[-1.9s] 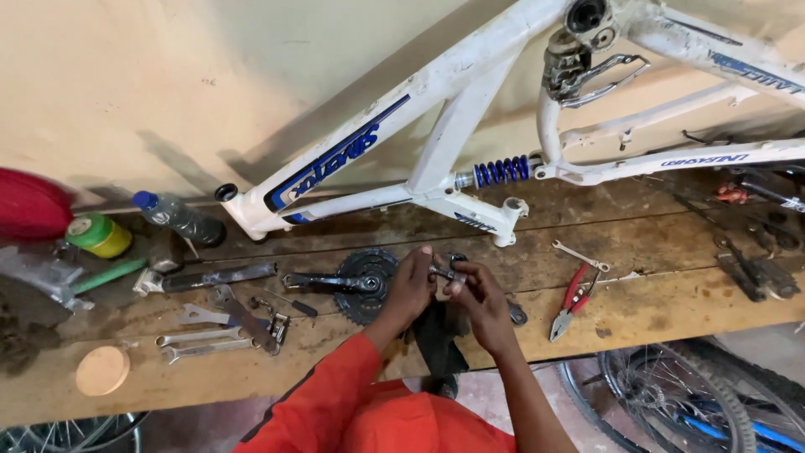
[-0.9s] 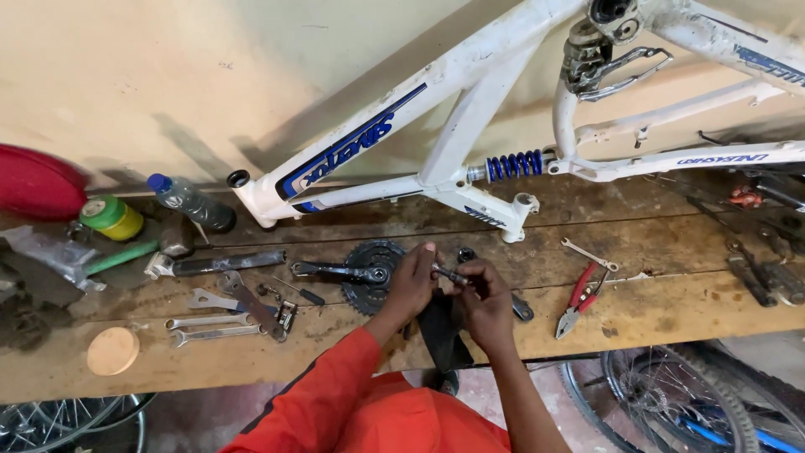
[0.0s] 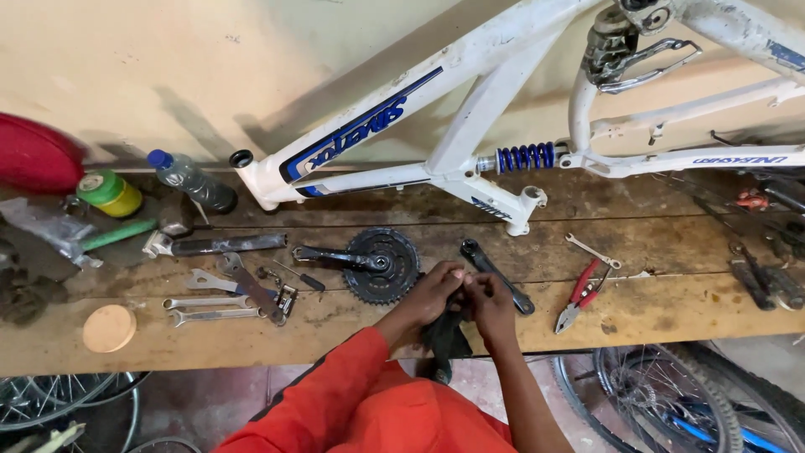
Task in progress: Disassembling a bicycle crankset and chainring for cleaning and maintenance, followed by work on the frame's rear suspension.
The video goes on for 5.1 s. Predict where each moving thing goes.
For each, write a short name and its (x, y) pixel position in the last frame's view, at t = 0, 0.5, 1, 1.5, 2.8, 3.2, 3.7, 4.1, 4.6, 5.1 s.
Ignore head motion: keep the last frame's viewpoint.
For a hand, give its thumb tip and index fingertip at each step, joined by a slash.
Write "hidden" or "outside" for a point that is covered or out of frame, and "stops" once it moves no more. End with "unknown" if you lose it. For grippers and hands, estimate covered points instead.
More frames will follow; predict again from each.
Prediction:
black crank arm: (497, 276) (497, 276) (497, 276) (509, 262) (433, 301) (427, 307) (441, 285) (412, 285) (448, 252) (472, 230)
black cleaning cloth: (447, 335) (447, 335) (452, 312) (431, 241) (429, 263) (417, 263) (405, 257) (404, 231) (435, 232) (465, 252)
metal crank puller with handle: (463, 289) (485, 293) (490, 292) (488, 305) stops
left hand: (459, 270)/(463, 266) (443, 302)/(440, 281) (443, 285)/(431, 286) (399, 227)/(414, 225) (427, 230)/(420, 262) (406, 214)/(402, 251) (384, 232)/(407, 226) (400, 235)/(392, 198) (451, 261)/(450, 213) (460, 258)/(464, 236)
right hand: (467, 276)/(466, 283) (499, 297)/(514, 301) (466, 318)/(475, 314) (504, 286)/(513, 272) (439, 312)/(440, 305) (432, 321)/(438, 324) (459, 281)/(438, 303) (426, 323)/(432, 318) (473, 254)/(455, 291) (471, 257)/(480, 230)

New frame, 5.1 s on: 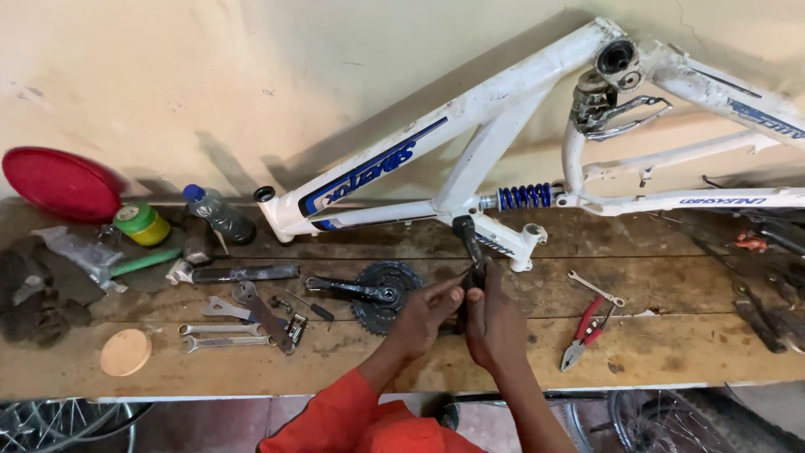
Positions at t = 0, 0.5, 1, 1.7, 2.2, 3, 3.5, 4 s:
black crank arm: (475, 255) (443, 279) (460, 320) (476, 310) (454, 300) (467, 326) stops
black cleaning cloth: (470, 279) (466, 260) (435, 322) (445, 313) (410, 312) (491, 292) stops
folding hex key multi-tool: (296, 330) (296, 330) (296, 330) (296, 330) (296, 330) (302, 318) (369, 286) (488, 292)
left hand: (466, 288)/(471, 269) (434, 252)/(447, 246) (440, 272)/(438, 273) (456, 302)/(454, 281) (406, 307)/(412, 305) (310, 328)/(301, 312) (376, 292)/(364, 273) (511, 299)/(500, 281)
right hand: (476, 287)/(485, 263) (442, 307)/(455, 299) (464, 343)/(475, 333) (469, 324)/(482, 315) (452, 327)/(463, 312) (329, 323)/(330, 315) (390, 306)/(395, 302) (506, 309)/(501, 297)

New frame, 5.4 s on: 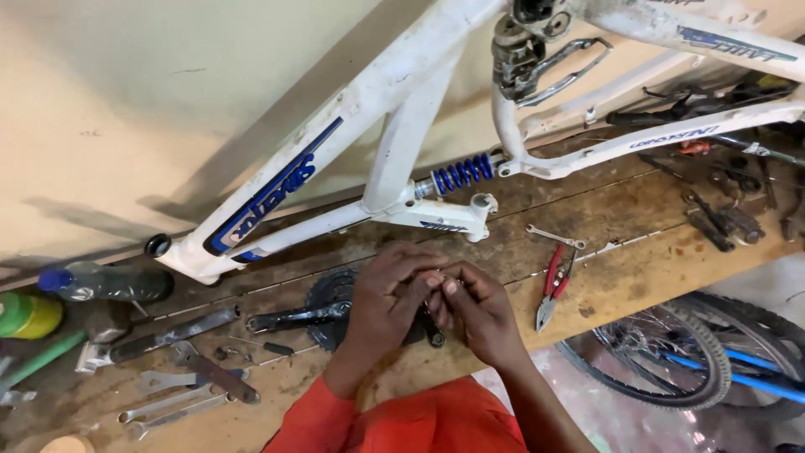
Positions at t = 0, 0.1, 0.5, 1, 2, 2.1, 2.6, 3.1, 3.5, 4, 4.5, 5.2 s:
white bicycle frame with blue spring: (420, 189) (420, 189) (420, 189) (420, 189) (420, 189) (420, 189) (433, 180) (457, 177) (464, 180) (486, 230) (439, 265) (471, 307)
folding hex key multi-tool: (434, 282) (438, 276) (502, 274) (531, 265) (526, 199) (543, 191) (797, 1) outside outside outside outside outside
left hand: (429, 264)/(447, 252) (456, 276)/(453, 260) (505, 271)/(506, 260) (538, 251)/(525, 258) (529, 177)/(522, 189) (539, 167)/(530, 177) (589, 85)/(528, 56) (600, 161)/(540, 118) (605, 233)/(567, 191) (579, 311)/(543, 275) (471, 208)/(411, 226) (493, 314)/(479, 277)
right hand: (449, 280)/(429, 284) (458, 279)/(441, 280) (501, 292)/(509, 246) (519, 270)/(506, 269) (512, 210)/(508, 222) (528, 197)/(516, 201) (772, 9)/(758, 8) outside/(797, 68) outside outside/(801, 226) (800, 295)/(793, 288) outside

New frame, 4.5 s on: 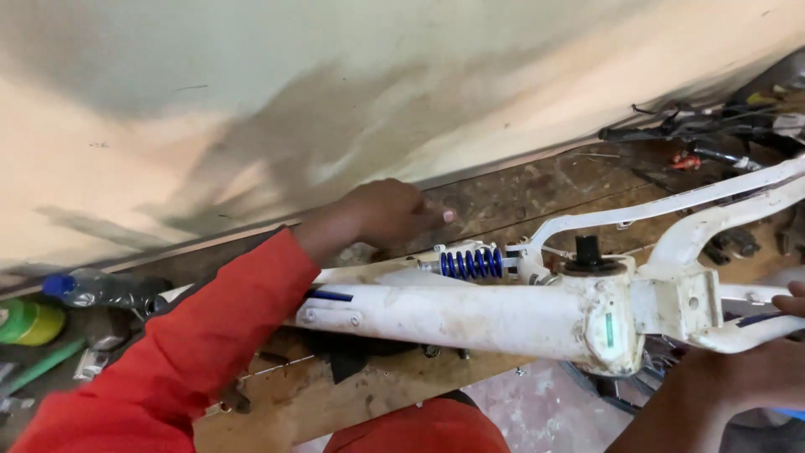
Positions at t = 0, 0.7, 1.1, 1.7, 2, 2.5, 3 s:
white bicycle frame with blue spring: (434, 277) (460, 315) (470, 300) (426, 247) (406, 229) (412, 239) (419, 253)
folding hex key multi-tool: outside outside outside (772, 367) (659, 367) (584, 288) (584, 259)
left hand: (457, 217)/(399, 234) (485, 325)/(472, 288) (496, 309)/(495, 280) (497, 278)/(489, 259) (468, 254)/(457, 240) (466, 263)/(453, 230) (474, 280)/(462, 238)
right hand: (788, 307)/(781, 300) outside outside (781, 372)/(763, 363) (676, 357)/(665, 344) (581, 288)/(571, 283) (574, 255)/(565, 250)

